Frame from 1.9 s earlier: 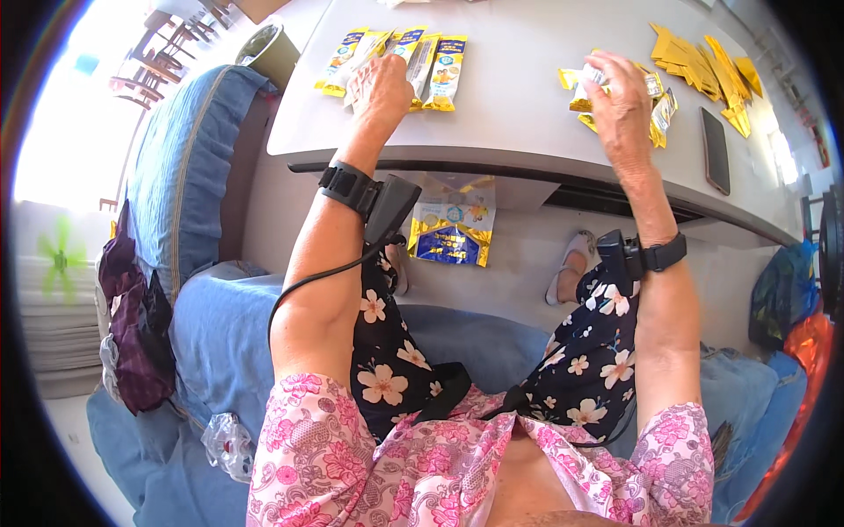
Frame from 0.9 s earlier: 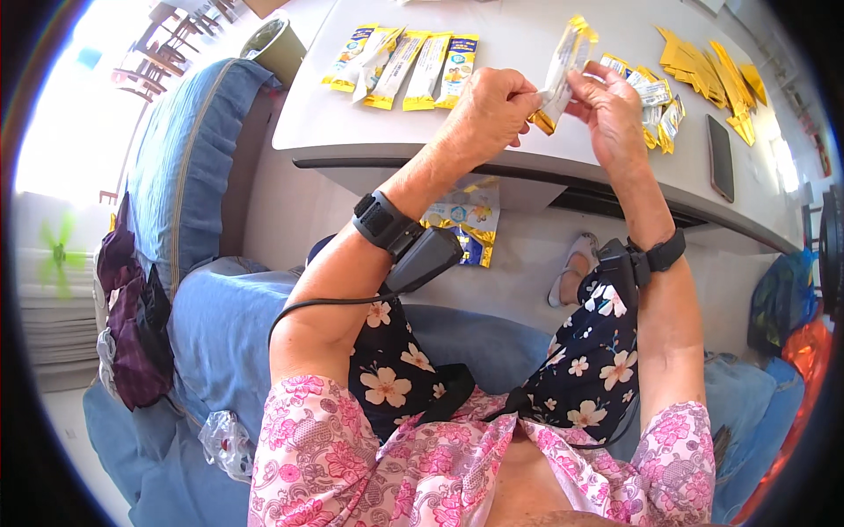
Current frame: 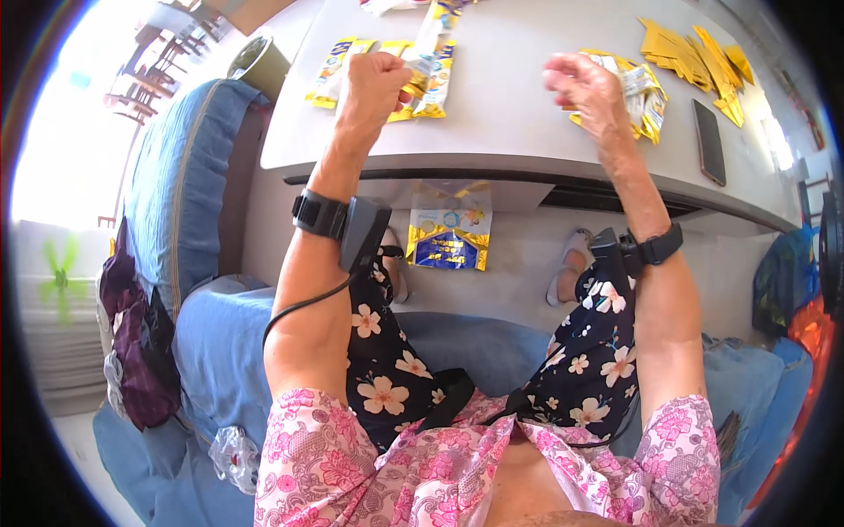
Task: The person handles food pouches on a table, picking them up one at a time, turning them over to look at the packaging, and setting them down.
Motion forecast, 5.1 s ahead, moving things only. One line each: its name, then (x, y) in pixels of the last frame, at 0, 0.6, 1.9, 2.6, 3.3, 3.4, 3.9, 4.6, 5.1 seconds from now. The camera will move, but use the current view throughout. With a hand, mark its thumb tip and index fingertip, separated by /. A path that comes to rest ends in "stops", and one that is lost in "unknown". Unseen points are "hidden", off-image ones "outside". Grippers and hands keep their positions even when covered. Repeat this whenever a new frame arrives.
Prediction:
yellow, white and blue sachet: (405, 77) (405, 77) (405, 77) (405, 77) (400, 72) (404, 69) (413, 73) (518, 79) (552, 66)
yellow, white and blue sachet: (437, 84) (432, 65) (551, 60) (592, 74) (613, 78) (618, 80) (620, 80) (635, 102) (635, 102)
yellow, white and blue sachet: (433, 42) (591, 55) (628, 82) hidden hidden hidden hidden hidden hidden
left hand: (410, 74)/(408, 74) (468, 91)/(455, 92) (507, 96)/(510, 109) (490, 98)/(490, 105) (407, 95)/(398, 93) (406, 101)/(400, 98) (404, 102)/(402, 99) (481, 94)/(491, 100) (503, 110)/(502, 112)
right hand: (551, 73)/(555, 65) (596, 58)/(592, 50) (557, 63)/(554, 51) (556, 82)/(586, 51) (594, 111)/(595, 85) (578, 102)/(594, 82) (609, 105)/(599, 85) (537, 66)/(523, 74) (550, 64)/(547, 62)

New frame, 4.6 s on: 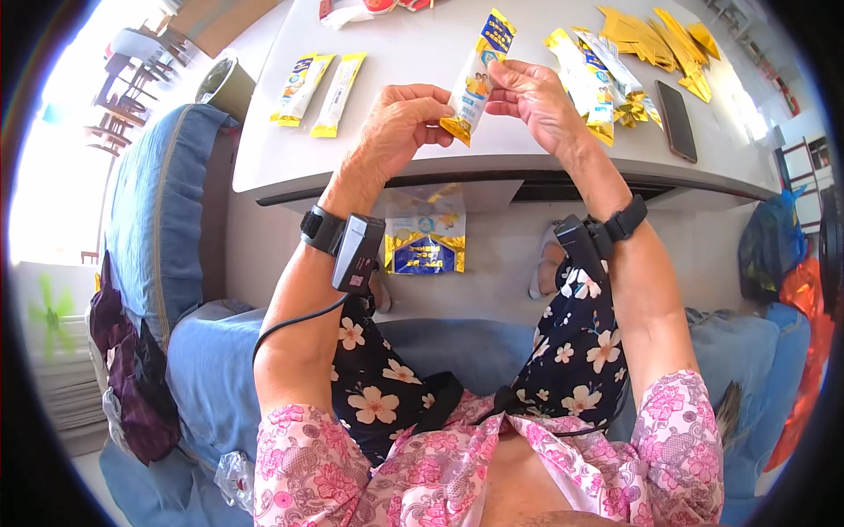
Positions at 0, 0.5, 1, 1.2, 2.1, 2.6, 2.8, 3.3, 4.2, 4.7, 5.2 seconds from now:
yellow, white and blue sachet: (476, 79) (504, 64) (513, 58) (496, 60) (491, 75) (465, 14) (512, 73) (486, 43) (510, 95) (506, 105) (488, 107)
left hand: (442, 98)/(453, 103) (465, 111)/(465, 113) (466, 96)/(470, 98) (470, 107)/(472, 110) (466, 114)/(469, 118) (464, 84)/(470, 82) (473, 112)/(478, 113) (487, 103)/(493, 106) (494, 118)/(485, 120) (492, 130)/(483, 132) (487, 119)/(483, 112)
right hand: (496, 65)/(484, 74) (509, 62)/(506, 60) (518, 56)/(518, 57) (506, 59)/(502, 62) (606, 34)/(495, 24) (610, 30)/(505, 21) (611, 32)/(498, 23) (620, 33)/(508, 17) (533, 50)/(513, 45) (526, 54)/(512, 48) (509, 61)/(490, 59)

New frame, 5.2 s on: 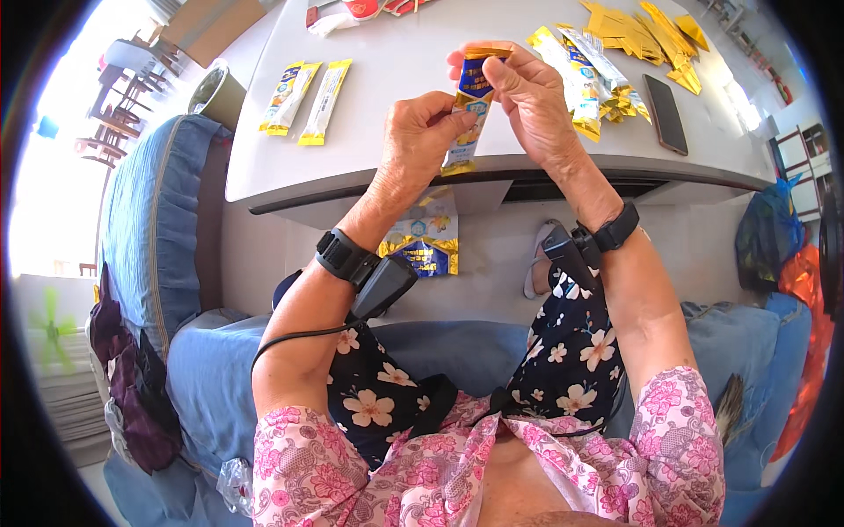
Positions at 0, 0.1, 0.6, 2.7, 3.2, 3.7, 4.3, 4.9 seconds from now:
yellow, white and blue sachet: (324, 101) (324, 101) (324, 101) (483, 75) (496, 86) (496, 89) (481, 58) (492, 83)
yellow, white and blue sachet: (471, 109) (471, 111) (463, 99) (564, 79) stops
left hand: (471, 121)/(467, 114) (470, 121)/(465, 115) (479, 114)/(476, 120) (450, 126)/(451, 124) (450, 132)/(455, 130) (455, 136)/(459, 133) (437, 111)/(445, 107) (461, 135)/(468, 137)
right hand: (488, 62)/(470, 61) (480, 72)/(468, 65) (494, 65)/(474, 43) (470, 81)/(473, 74) (526, 39)/(513, 33) (526, 39)/(508, 40) (606, 30)/(494, 12) (562, 41)/(467, 36)

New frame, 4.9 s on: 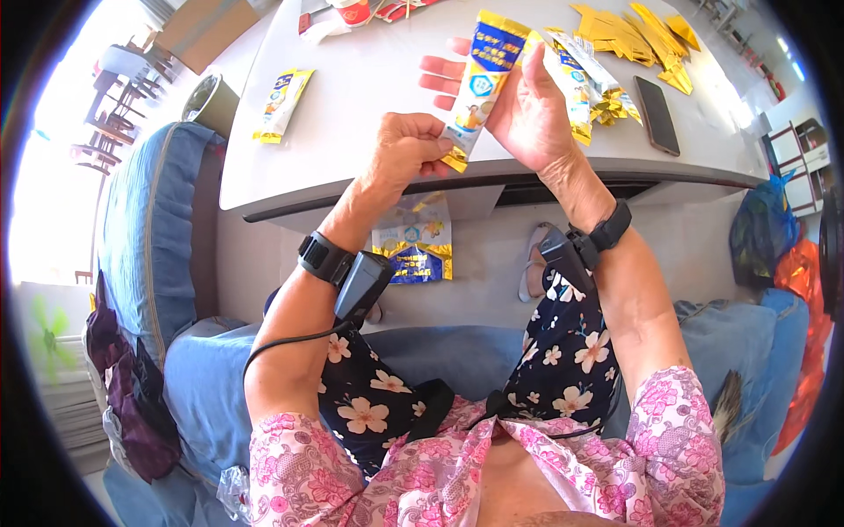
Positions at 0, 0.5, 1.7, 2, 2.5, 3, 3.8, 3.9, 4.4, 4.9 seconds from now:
yellow, white and blue sachet: (290, 105) (290, 105) (358, 54) (466, 83) (474, 106) (471, 114) (467, 100) (471, 103) (452, 99) (561, 64)
yellow, white and blue sachet: (480, 90) (483, 71) (533, 82) stops
left hand: (450, 142)/(458, 144) (441, 126)/(438, 127) (334, 92)/(340, 85) (427, 120)/(439, 116) (450, 151)/(453, 144) (456, 154)/(458, 147) (454, 146)/(457, 140) (457, 147)/(459, 143) (454, 139)/(456, 141) (296, 112)/(277, 101)
right hand: (548, 46)/(455, 43) (480, 73)/(466, 59) (467, 82)/(469, 83) (467, 67)/(454, 71) (500, 52)/(478, 53) (484, 64)/(466, 67) (491, 57)/(469, 49) (486, 65)/(469, 54) (470, 86)/(467, 72) (554, 69)/(563, 46)

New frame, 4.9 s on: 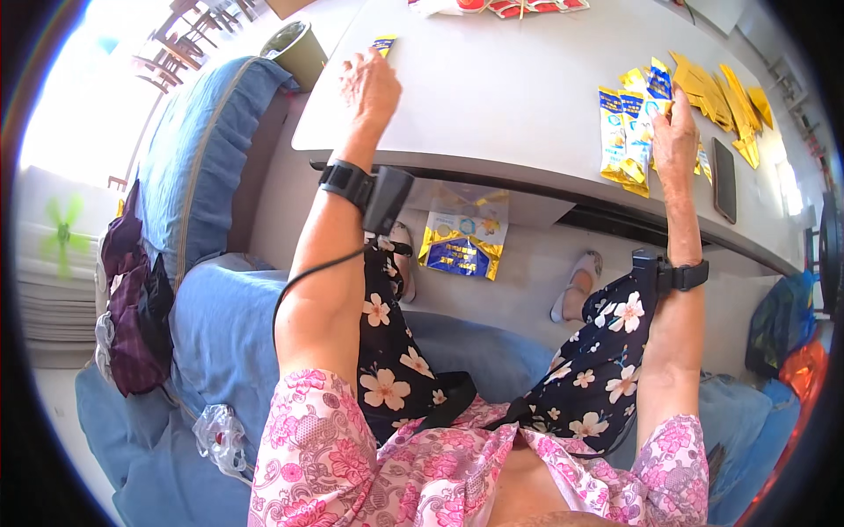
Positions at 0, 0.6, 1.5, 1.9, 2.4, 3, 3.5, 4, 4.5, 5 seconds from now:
yellow, white and blue sachet: (373, 59) (467, 44) (598, 110) (595, 107) (554, 58) (594, 106) (582, 95) (577, 115) (545, 127) (545, 134)
yellow, white and blue sachet: (659, 105) (652, 134) stops
left hand: (388, 74)/(371, 59) (442, 80)/(435, 66) (549, 148)/(544, 136) (552, 148)/(552, 149) (527, 105)/(518, 111) (545, 140)/(538, 141) (557, 147)/(555, 151) (556, 123)/(550, 122) (536, 108)/(532, 104) (529, 108)/(527, 111)
right hand: (646, 108)/(659, 88) (577, 98)/(578, 89) (624, 79)/(606, 67) (620, 81)/(595, 66) (688, 88)/(599, 49) (670, 83)/(576, 58) (661, 78)/(588, 61) (583, 92)/(572, 93) (556, 98)/(546, 100) (552, 104)/(546, 103)

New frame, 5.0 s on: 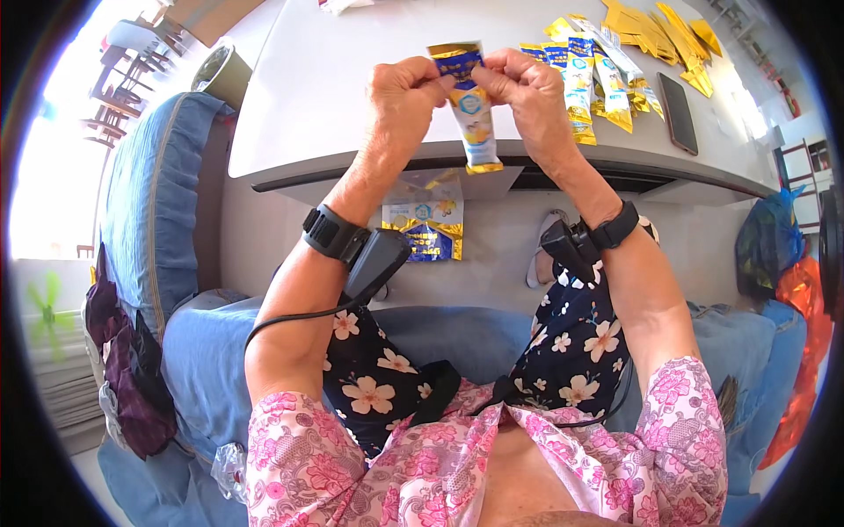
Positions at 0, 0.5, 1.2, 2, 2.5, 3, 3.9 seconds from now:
yellow, white and blue sachet: (470, 105) (469, 111) (476, 115) (478, 99) (499, 85) (416, 40) (325, 66)
yellow, white and blue sachet: (579, 87) (579, 87) (579, 87) (579, 87) (579, 87) (589, 78) (521, 54)
left hand: (456, 82)/(455, 86) (461, 86)/(461, 87) (465, 79)/(466, 84) (480, 100)/(478, 108) (484, 124)/(480, 114) (402, 66)/(404, 68) (451, 69)/(447, 78)
right hand: (478, 72)/(473, 73) (485, 66)/(478, 68) (484, 70)/(483, 81) (497, 63)/(486, 62) (509, 60)/(503, 53) (577, 84)/(584, 68) (516, 73)/(521, 57)

